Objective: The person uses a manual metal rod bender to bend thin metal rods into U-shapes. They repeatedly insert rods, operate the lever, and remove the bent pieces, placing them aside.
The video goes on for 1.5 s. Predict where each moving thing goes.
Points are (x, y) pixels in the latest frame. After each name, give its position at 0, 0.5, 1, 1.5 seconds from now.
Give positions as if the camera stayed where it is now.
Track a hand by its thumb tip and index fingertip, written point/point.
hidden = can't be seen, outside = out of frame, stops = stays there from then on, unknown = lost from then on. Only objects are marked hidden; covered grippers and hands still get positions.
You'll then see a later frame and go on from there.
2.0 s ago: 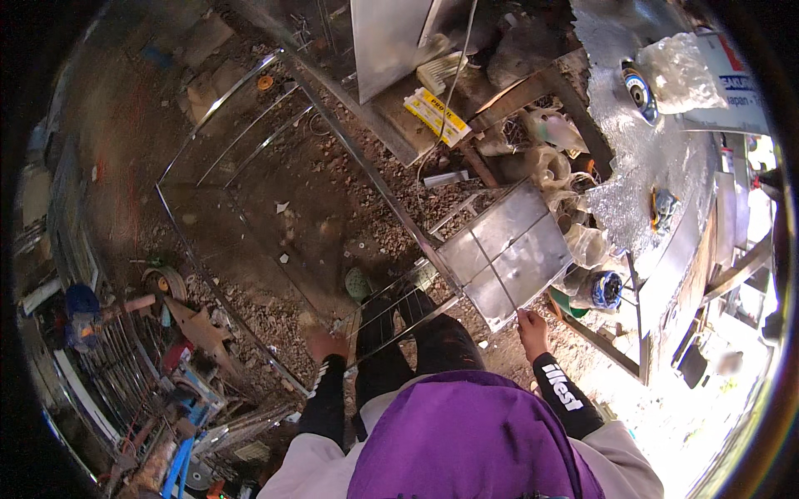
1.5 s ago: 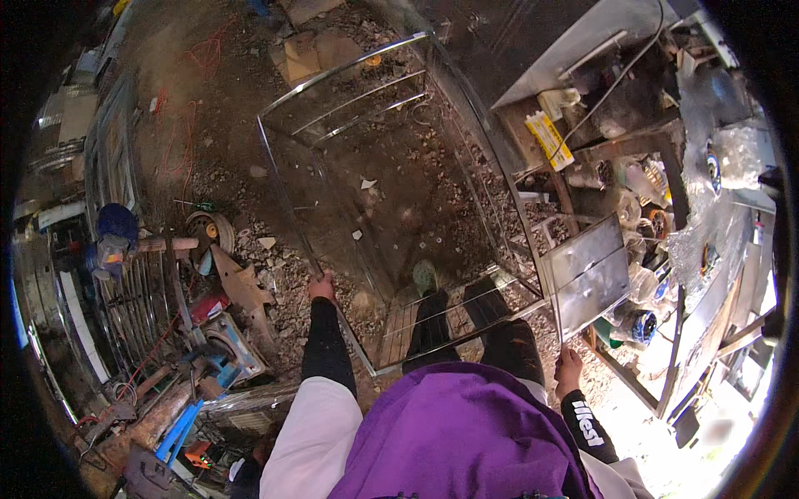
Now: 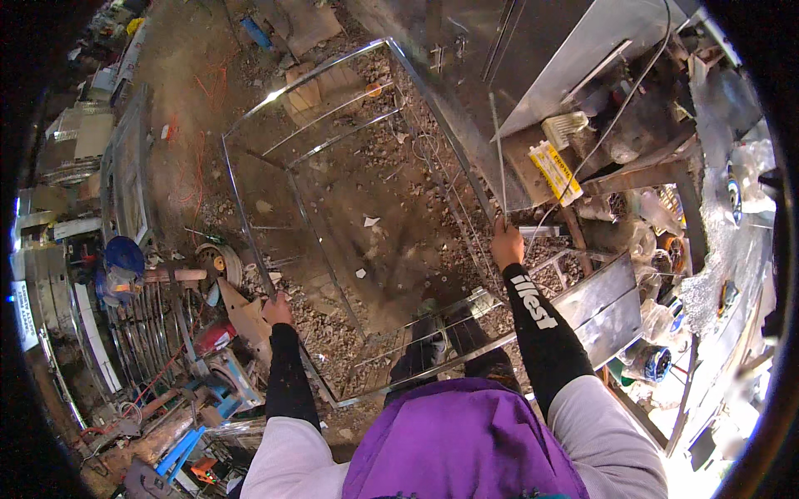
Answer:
stainless steel tube frame rack: (368, 225) (331, 182) (309, 175) (304, 150)
thin metal rod with hooked end: (501, 162) (463, 138) (430, 123) (443, 80)
left hand: (282, 291)/(284, 303) (218, 238)/(215, 244) (193, 198)/(203, 214) (203, 206)/(213, 219)
right hand: (499, 217)/(501, 233) (452, 201)/(452, 215) (413, 169)/(414, 183) (416, 146)/(414, 168)

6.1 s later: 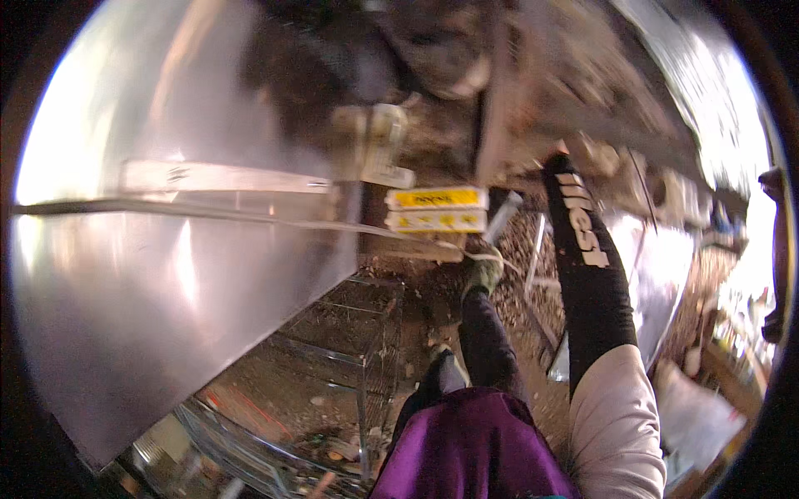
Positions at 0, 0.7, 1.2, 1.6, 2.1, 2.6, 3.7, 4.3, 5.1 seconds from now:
thin metal rod with hooked end: hidden hidden hidden hidden (553, 290) outside (622, 343) (564, 247) (630, 225)
left hand: (62, 334)/(31, 259) (88, 301)/(66, 234) unknown
right hand: (538, 112)/(537, 105) (583, 103)/(585, 103) (580, 90)/(580, 92) (584, 97)/(582, 98) (582, 299)/(565, 281) unknown

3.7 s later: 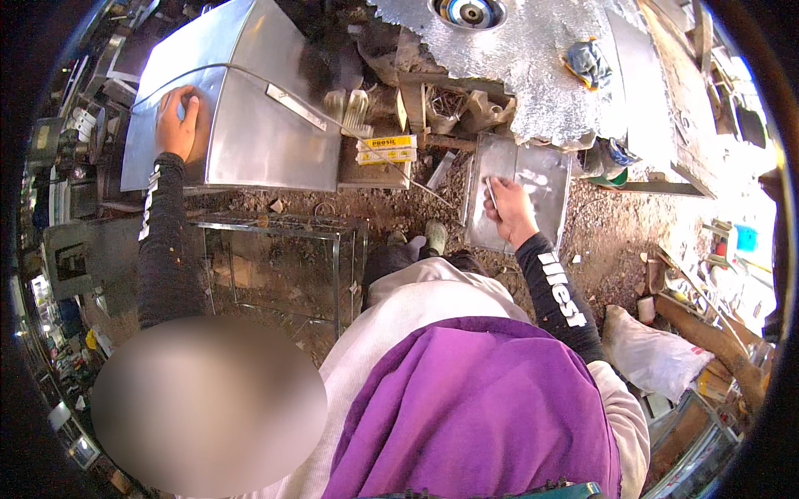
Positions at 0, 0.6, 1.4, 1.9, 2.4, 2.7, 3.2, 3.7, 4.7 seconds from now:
thin metal rod with hooked end: (491, 193) (466, 166) (531, 163) (538, 127) (525, 256) (526, 297) (352, 387) (284, 437) outside
right hand: (490, 180)/(482, 183) (464, 152)/(461, 156) (534, 148)/(541, 149) (551, 146)/(554, 148) (582, 249)/(580, 248) (578, 317)/(568, 316) (424, 409)/(393, 390) (319, 438)/(320, 426) outside

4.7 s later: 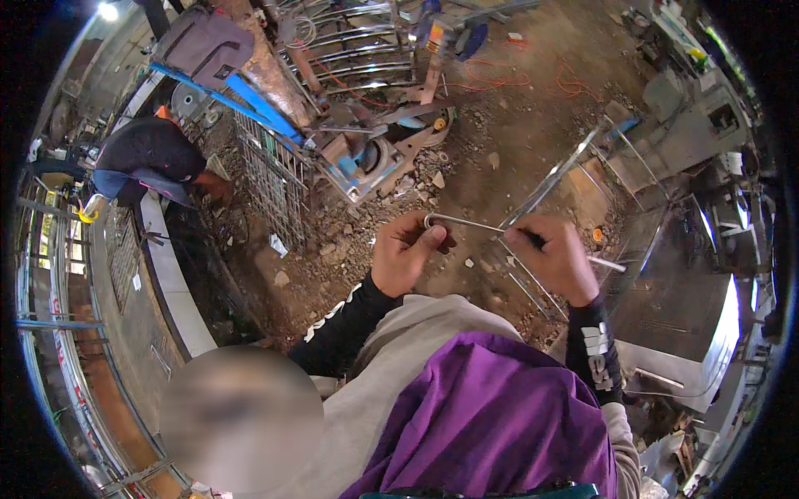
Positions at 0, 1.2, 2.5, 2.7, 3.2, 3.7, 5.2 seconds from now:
thin metal rod with hooked end: (512, 233) (386, 163) (322, 168) (319, 182) (328, 187) (331, 181) (320, 167)
left hand: (440, 223)/(446, 229) (348, 195)/(353, 201) (327, 162)/(321, 158) (325, 181)/(323, 182) (314, 195)/(311, 198) (313, 187)/(311, 186) (332, 194)/(336, 194)
right hand: (518, 234)/(522, 230) (405, 147)/(412, 146) (349, 153)/(346, 157) (357, 150)/(352, 157) (383, 155)/(378, 160) (393, 150)/(390, 151) (348, 201)/(350, 192)

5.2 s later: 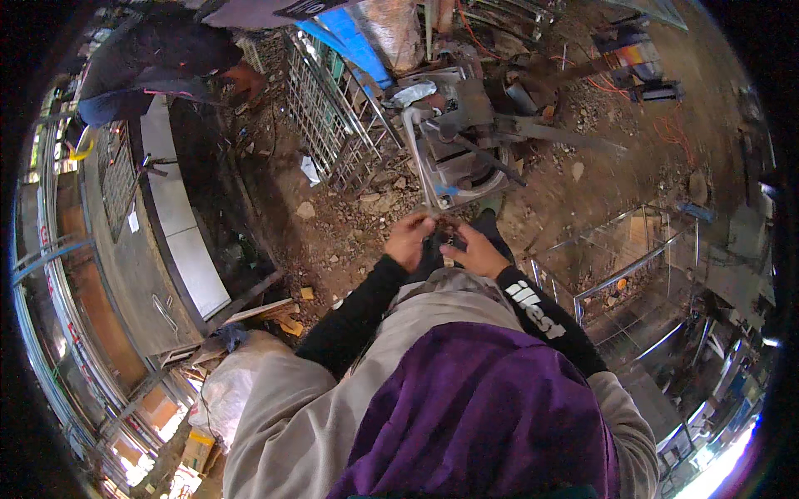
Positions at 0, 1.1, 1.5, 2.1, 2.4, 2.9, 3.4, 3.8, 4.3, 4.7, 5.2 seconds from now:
thin metal rod with hooked end: (421, 168) (482, 151) (486, 143) (482, 147) (483, 146) (483, 145) (469, 216) (445, 227) (455, 213) (433, 166) (430, 164)
left hand: (430, 222)/(433, 218) (426, 163)/(423, 169) (422, 161)/(417, 166) (418, 163)/(411, 165) (420, 163)/(415, 164) (420, 162)/(416, 168) (397, 193)/(407, 195) (509, 199)/(491, 195) (417, 228)/(413, 230) (389, 179)/(386, 178) (391, 178)/(389, 173)
right hand: (448, 242)/(451, 221) (542, 131)/(548, 127) (537, 121)/(544, 118) (538, 129)/(542, 123) (538, 128)/(543, 121) (538, 124)/(543, 120) (532, 222)/(527, 216) (505, 215)/(501, 212) (503, 200)/(496, 202) (503, 162)/(497, 160) (501, 139)/(493, 136)

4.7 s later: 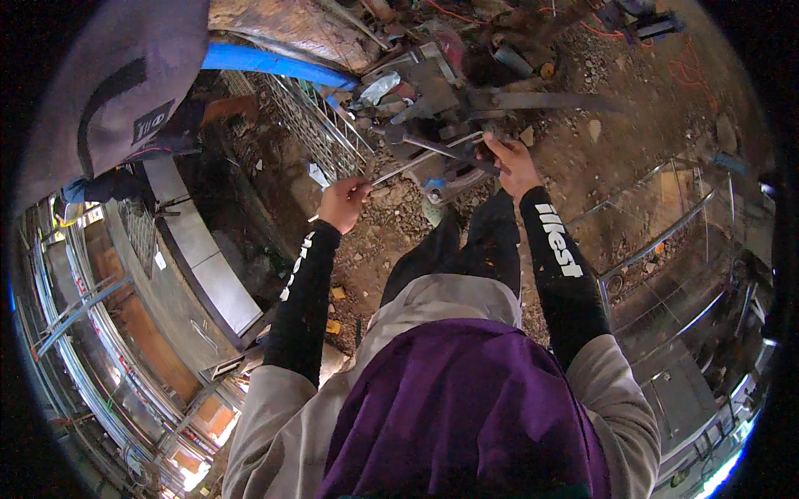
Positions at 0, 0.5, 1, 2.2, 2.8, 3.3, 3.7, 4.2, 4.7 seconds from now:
right hand: (490, 144)/(486, 142) (476, 122)/(470, 119) (540, 105)/(544, 115) (543, 84)/(542, 88) (426, 44)/(437, 40) (402, 61)/(403, 52) (401, 61)/(405, 46) (392, 64)/(399, 53) (397, 61)/(402, 53)

